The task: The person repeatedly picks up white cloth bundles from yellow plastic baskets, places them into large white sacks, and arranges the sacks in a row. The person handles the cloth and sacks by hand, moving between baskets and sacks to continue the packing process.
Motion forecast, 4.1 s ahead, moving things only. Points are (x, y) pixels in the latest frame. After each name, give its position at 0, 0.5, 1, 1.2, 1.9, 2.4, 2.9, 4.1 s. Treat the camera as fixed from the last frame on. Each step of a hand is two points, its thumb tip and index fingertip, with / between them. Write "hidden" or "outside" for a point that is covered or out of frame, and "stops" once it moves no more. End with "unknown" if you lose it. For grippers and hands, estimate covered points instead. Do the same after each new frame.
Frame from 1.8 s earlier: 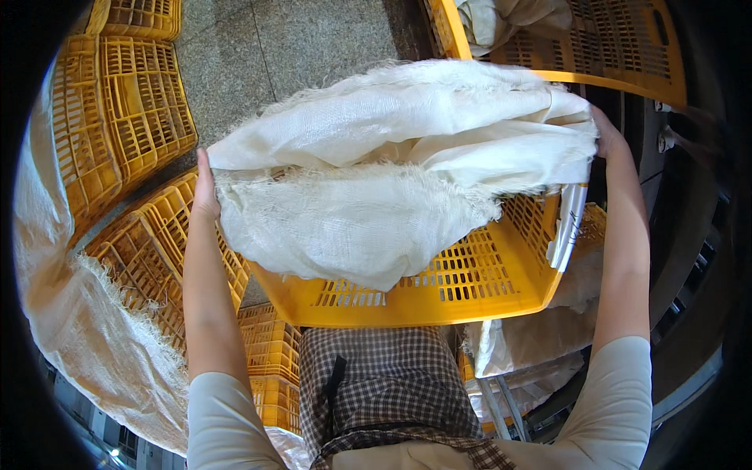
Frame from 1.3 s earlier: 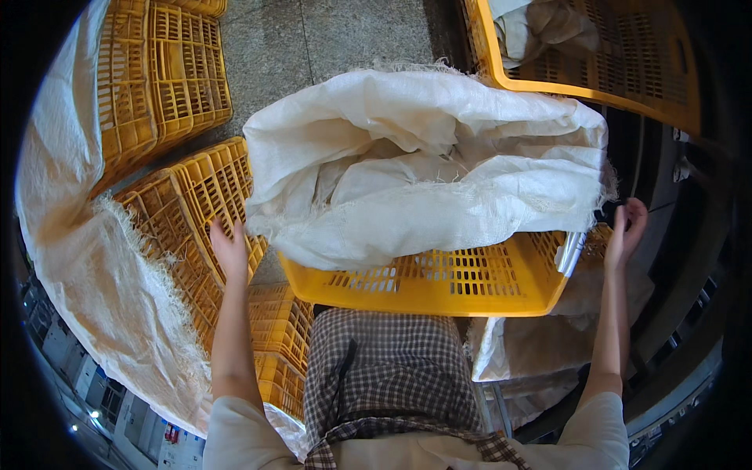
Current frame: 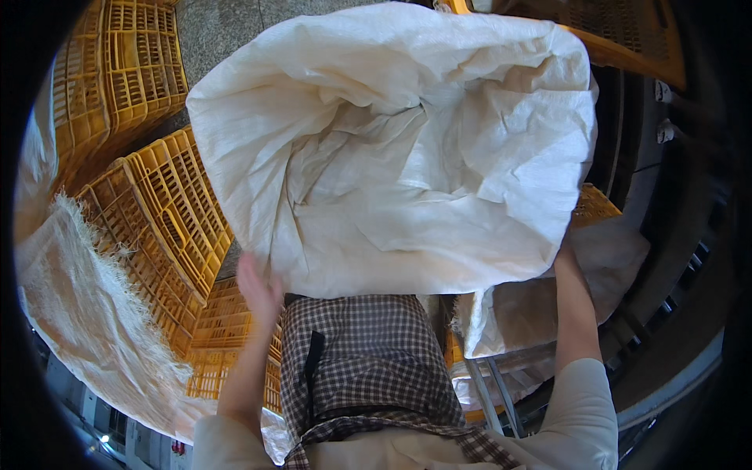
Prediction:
white woven sack with frayed edge: (399, 159) (415, 155) (567, 174) (597, 166) (611, 170) stops
yellow plastic basket: hidden hidden hidden (467, 138) (459, 242) hidden hidden hidden
yellow plastic basket: (593, 29) (593, 29) (593, 29) (593, 29) outside outside hidden hidden
left hand: (276, 274)/(257, 257) (241, 208)/(238, 198) (452, 215)/(449, 192) (497, 195)/(482, 176) (235, 194)/(236, 191) (244, 143)/(248, 142) outside outside
right hand: (544, 217)/(544, 210) (557, 164)/(562, 157) (679, 151)/(699, 162) (546, 115)/(577, 91) outside outside outside (210, 36)/(207, 25)

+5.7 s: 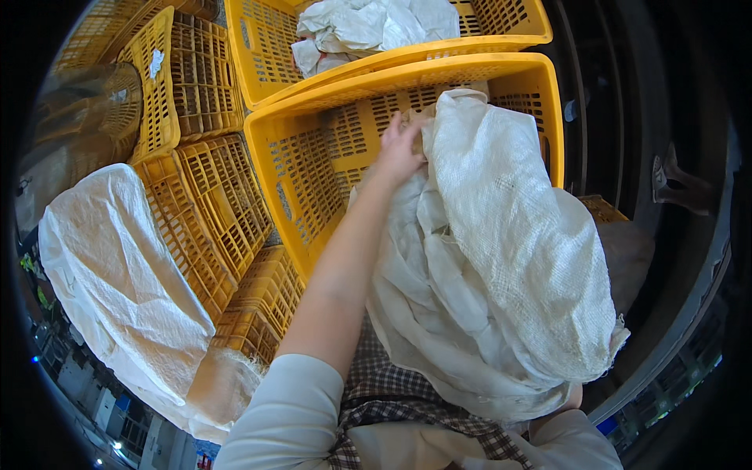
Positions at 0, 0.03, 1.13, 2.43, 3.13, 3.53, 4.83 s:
white woven sack: (493, 258) (493, 258) (404, 125) (409, 156) (406, 192) (415, 179) (417, 179)
left hand: (410, 150)/(401, 122) (415, 147)/(410, 123) (249, 113)/(252, 113) (313, 244)/(318, 239) (306, 290)/(311, 281) (300, 242)/(284, 234) (320, 197)/(320, 187)
right hand: (581, 315)/(576, 288) (587, 317)/(583, 285) (550, 57)/(543, 63) (525, 235)/(524, 226) (553, 283)/(552, 275) (557, 274)/(555, 270) (496, 201)/(497, 185)

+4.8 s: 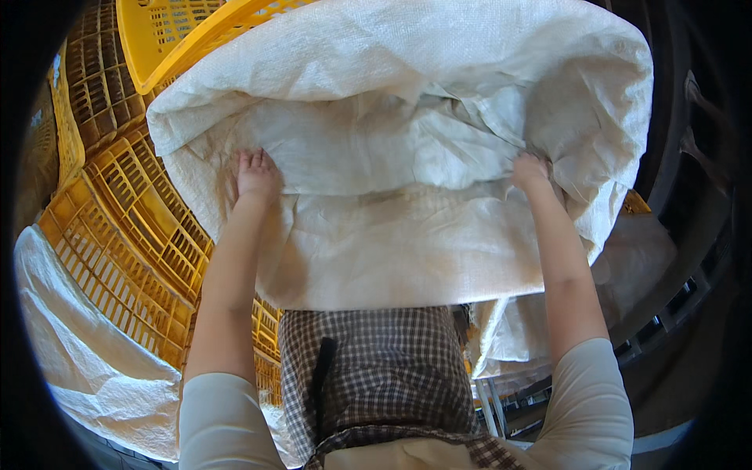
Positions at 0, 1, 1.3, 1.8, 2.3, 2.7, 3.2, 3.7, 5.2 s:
white woven sack: (405, 159) (657, 194) (671, 192) (683, 139) stops
yellow plastic basket: hidden (507, 161) (498, 135) hidden hidden hidden hidden hidden hidden
left hand: (274, 177)/(274, 162) (522, 202)/(513, 170) (527, 204)/(507, 168) (223, 173)/(225, 167) (150, 134)/(155, 126) (149, 24)/(153, 58) unknown
right hand: (509, 175)/(510, 153) (695, 139)/(715, 149) (505, 151)/(525, 119) (427, 28)/(435, 47) outside unknown

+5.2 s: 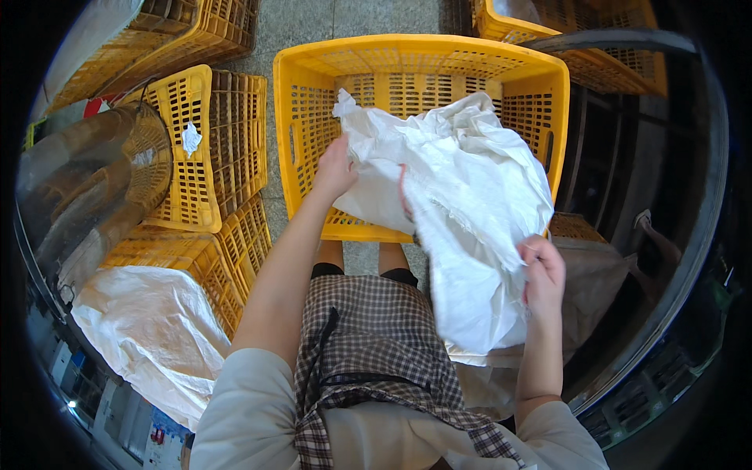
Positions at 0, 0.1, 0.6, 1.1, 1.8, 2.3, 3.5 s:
white woven sack with red string: (458, 206) (448, 225) (435, 184) (490, 194) (411, 119) (423, 124) (416, 135)
left hand: (351, 163)/(346, 139) (356, 162)/(360, 142) (297, 183)/(314, 140) (351, 146)/(364, 149) (226, 53)/(231, 57) (272, 84)/(290, 87) (300, 248)/(311, 236)
right hand: (528, 260)/(530, 263) (559, 273)/(561, 276) (568, 185)/(576, 172) (597, 244)/(604, 239) (597, 94)/(597, 89) (563, 80)/(552, 83) (532, 177)/(532, 177)

